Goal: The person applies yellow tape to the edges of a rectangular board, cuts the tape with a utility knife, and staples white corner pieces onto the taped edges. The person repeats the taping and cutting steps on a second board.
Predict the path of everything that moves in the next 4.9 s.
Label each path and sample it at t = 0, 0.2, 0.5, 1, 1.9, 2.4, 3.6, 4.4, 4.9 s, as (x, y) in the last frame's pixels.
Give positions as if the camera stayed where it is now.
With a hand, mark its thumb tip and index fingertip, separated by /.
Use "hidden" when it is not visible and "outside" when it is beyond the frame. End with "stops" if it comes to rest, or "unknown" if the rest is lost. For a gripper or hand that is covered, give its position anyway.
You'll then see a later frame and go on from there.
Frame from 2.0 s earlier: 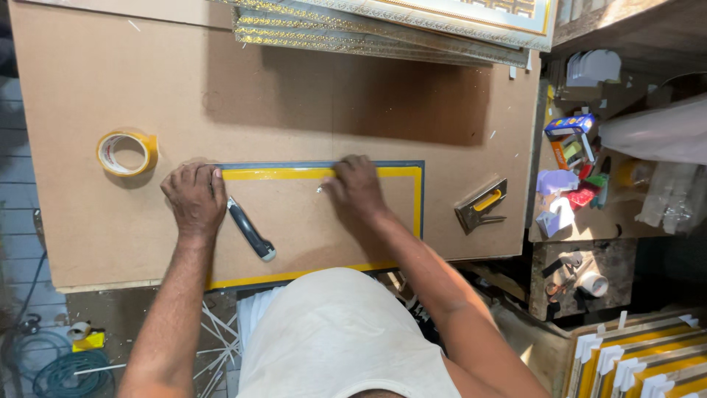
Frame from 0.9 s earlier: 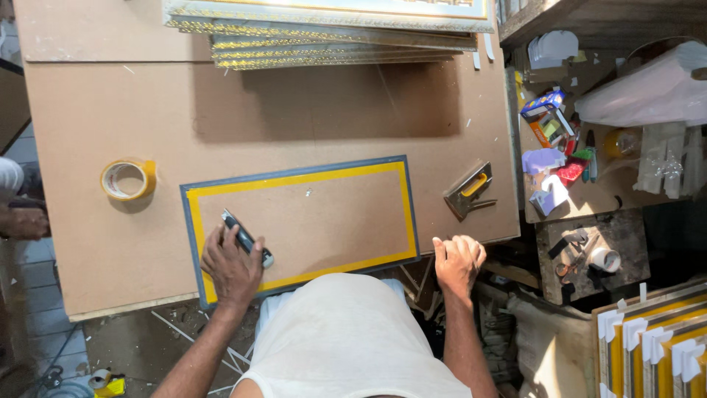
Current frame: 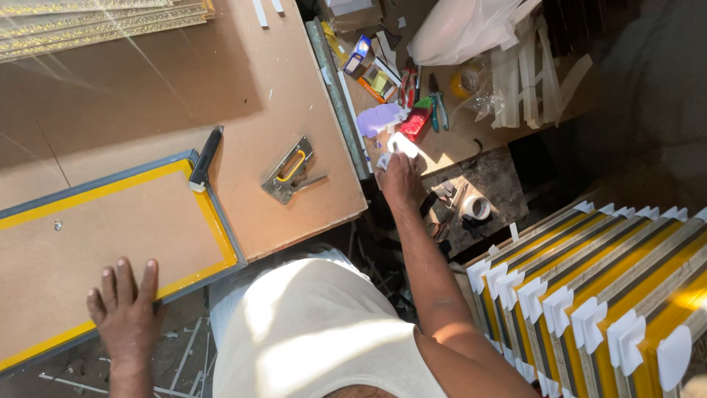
rectangular framed board with yellow taped edges: (86, 260) (88, 259) (83, 259) (47, 248) outside outside outside (59, 292) (55, 302)
white card corner piece: hidden hidden hidden hidden hidden (234, 122) (187, 163) (204, 222) (203, 222)
left hand: (177, 298)/(157, 260) (164, 308)/(150, 266) (125, 316)/(115, 282) (84, 254)/(63, 227) (149, 182)/(125, 159) (148, 169)/(121, 146) (142, 195)/(123, 177) (111, 308)/(101, 271) (194, 248)/(181, 217)
right hand: (377, 169)/(391, 155) (380, 170)/(391, 162) (372, 160)/(393, 153) (357, 122)/(378, 124) (353, 126)/(362, 117) (246, 143)/(252, 144) (173, 170)/(184, 160) (206, 230)/(189, 228) (200, 230)/(185, 228)

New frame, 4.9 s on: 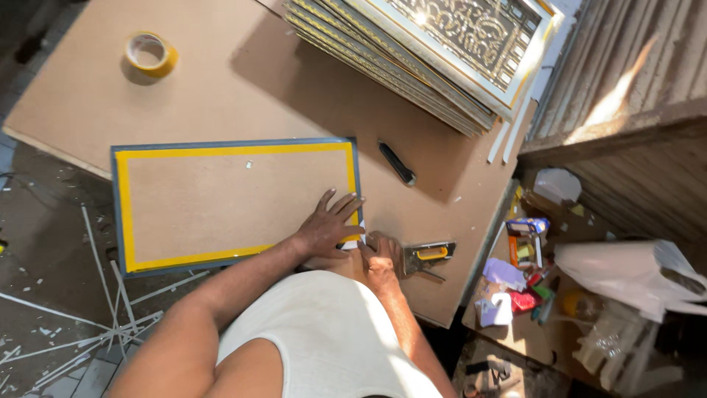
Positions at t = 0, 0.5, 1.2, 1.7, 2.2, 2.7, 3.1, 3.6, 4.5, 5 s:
rectangular framed board with yellow taped edges: (237, 206) (232, 202) (232, 202) (232, 202) (232, 202) (205, 207) (226, 248) (289, 210) (352, 222) (288, 238)
metal staple gun with yellow grip: (428, 258) (432, 269) (392, 264) (370, 255) (390, 254) (415, 255) stops
white card corner piece: (356, 241) (360, 240) (360, 240) (360, 240) (360, 240) (364, 230) (367, 221) (400, 227) hidden hidden
white card corner piece: hidden hidden hidden hidden hidden hidden hidden hidden (507, 275) (524, 220)
left hand: (348, 257)/(362, 232) (357, 250)/(361, 234) (356, 250)/(360, 232) (356, 249)/(358, 232) (313, 209)/(297, 174) (59, 239)/(54, 233) (191, 269)/(183, 257) (314, 221)/(290, 210) (452, 265)/(438, 252) (510, 267)/(520, 238)
right hand: (360, 249)/(355, 240) (407, 276)/(428, 255) (384, 275)/(396, 271) (357, 252)/(372, 263) (367, 257)/(392, 260) (341, 256)/(340, 229) (370, 244)/(376, 223) (498, 272)/(513, 280) (505, 274)/(510, 280) (554, 258)/(573, 251)

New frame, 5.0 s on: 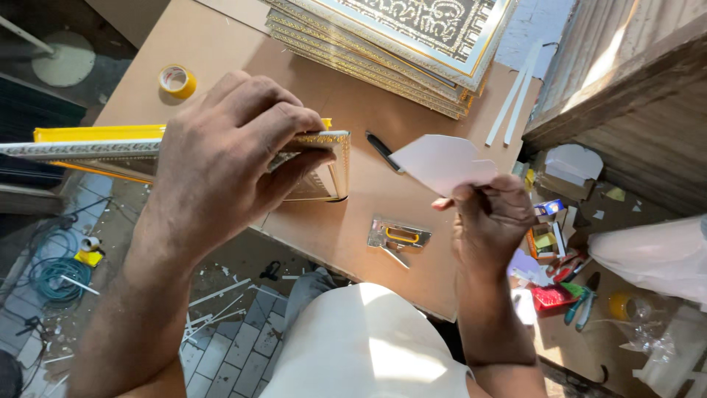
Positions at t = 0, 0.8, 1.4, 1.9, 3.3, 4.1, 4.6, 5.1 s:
rectangular framed board with yellow taped edges: (182, 161) (179, 158) (243, 258) (250, 190) (254, 205) (232, 190) (282, 210) (289, 197)
metal staple gun with yellow grip: (398, 238) (398, 238) (398, 238) (398, 238) (360, 248) (406, 240) stops
white card corner piece: hidden hidden (326, 179) (248, 96) hidden (233, 101) hidden hidden
white card corner piece: (444, 163) (340, 143) (300, 331) (338, 248) (339, 237) (339, 225) (356, 226) (359, 228)
left hand: (333, 160)/(315, 122) (313, 150)/(307, 126) (205, 333)/(209, 271) (302, 261)/(307, 235) (341, 250)/(337, 236) (229, 227)/(204, 220) (258, 192)/(258, 195) (281, 192)/(278, 190)
right hand: (464, 191)/(483, 182) (354, 159)/(396, 136) (295, 356)/(318, 310) (346, 251)/(342, 248) (347, 253)/(361, 251) (337, 259)/(326, 237) (464, 237)/(487, 225) (530, 266)/(536, 268)

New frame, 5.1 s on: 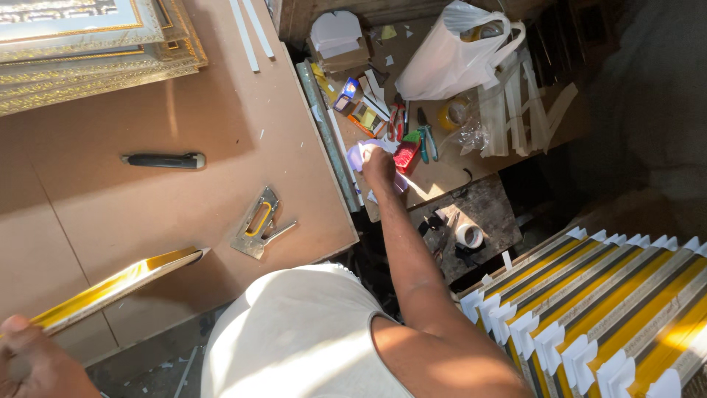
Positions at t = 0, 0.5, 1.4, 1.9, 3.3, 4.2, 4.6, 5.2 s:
rectangular framed board with yellow taped edges: (99, 293) outside outside outside (31, 361) (31, 361) (32, 358) outside
metal staple gun with yellow grip: (258, 222) (258, 222) (258, 222) (258, 222) (258, 238) (214, 262) (245, 227) (245, 227)
white card corner piece: (203, 252) hidden hidden hidden (55, 203) (55, 203) (50, 207) hidden
white card corner piece: (371, 148) (212, 195) (137, 260) (145, 302) (170, 267) (170, 267) (158, 273) (104, 290)
left hand: (62, 318)/(57, 318) (131, 263)/(98, 254) (128, 279)/(108, 264) (10, 390)/outside (184, 277)/(174, 262) (173, 284)/(156, 257) outside outside
right hand: (363, 152)/(368, 149) (236, 205)/(241, 200) (152, 261)/(156, 250) (141, 324)/(153, 294) (253, 258)/(261, 237) (180, 280)/(211, 267) (184, 297)/(164, 276) (176, 270)/(157, 253)

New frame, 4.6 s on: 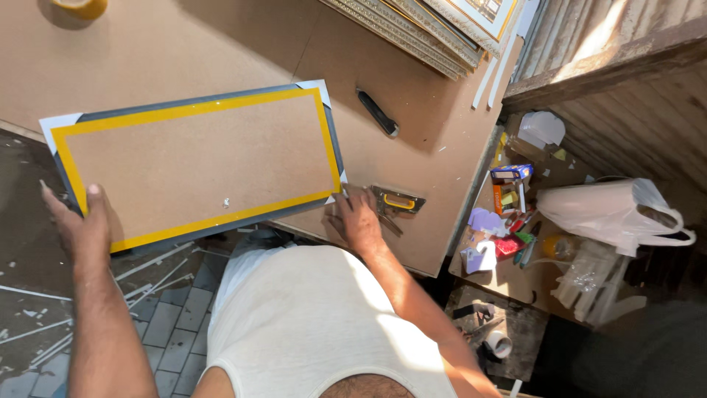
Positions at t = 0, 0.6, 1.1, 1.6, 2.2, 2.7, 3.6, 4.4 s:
rectangular framed board with yellow taped edges: (199, 166) (195, 225) (309, 171) (327, 153) (268, 179) (262, 170) (250, 210) (228, 152)
white card corner piece: (55, 126) (153, 144) (263, 165) (98, 204) (95, 258) (77, 258) (224, 329) (258, 267)
white card corner piece: (317, 88) hidden hidden hidden hidden hidden (109, 145) hidden
white card corner piece: (339, 188) (353, 179) (418, 183) hidden hidden hidden (242, 91) (206, 24)
white card corner piece: hidden hidden hidden hidden (409, 100) (450, 134) (365, 239) (344, 203)
left hand: (101, 179)/(27, 170) (197, 397)/(209, 329) (362, 223)/(342, 190) (502, 162)/(479, 129) (521, 185)/(554, 131) (502, 181)/(522, 154) (295, 289)/(295, 263) (342, 219)/(338, 203)
right hand: (329, 217)/(338, 193) (341, 195)/(341, 173) (488, 216)/(503, 223) (504, 220)/(507, 219) (472, 150)/(500, 129) (474, 160)/(528, 131) (375, 244)/(375, 239) (383, 229)/(388, 207)

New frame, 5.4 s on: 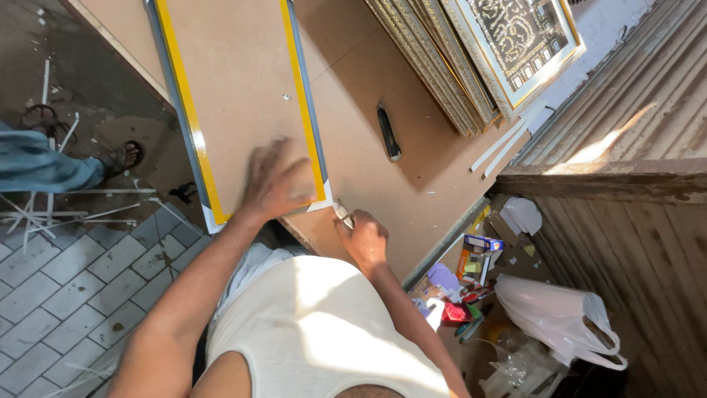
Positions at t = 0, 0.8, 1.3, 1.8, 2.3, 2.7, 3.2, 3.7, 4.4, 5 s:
rectangular framed board with yellow taped edges: (240, 99) hidden hidden outside outside outside outside hidden hidden hidden
metal staple gun with yellow grip: (344, 216) (385, 218) stops
white card corner piece: (212, 222) hidden hidden hidden outside hidden hidden hidden hidden hidden
white card corner piece: (324, 200) hidden hidden outside outside outside hidden hidden hidden hidden
roll of yellow tape: outside outside outside outside outside outside outside outside (155, 112) (306, 169)
right hand: (335, 218)/(351, 222) (370, 245)/(390, 238) (409, 300)/(404, 271) outside outside outside outside (374, 366)/(381, 366) (282, 168)/(293, 151) (327, 151)/(342, 130)

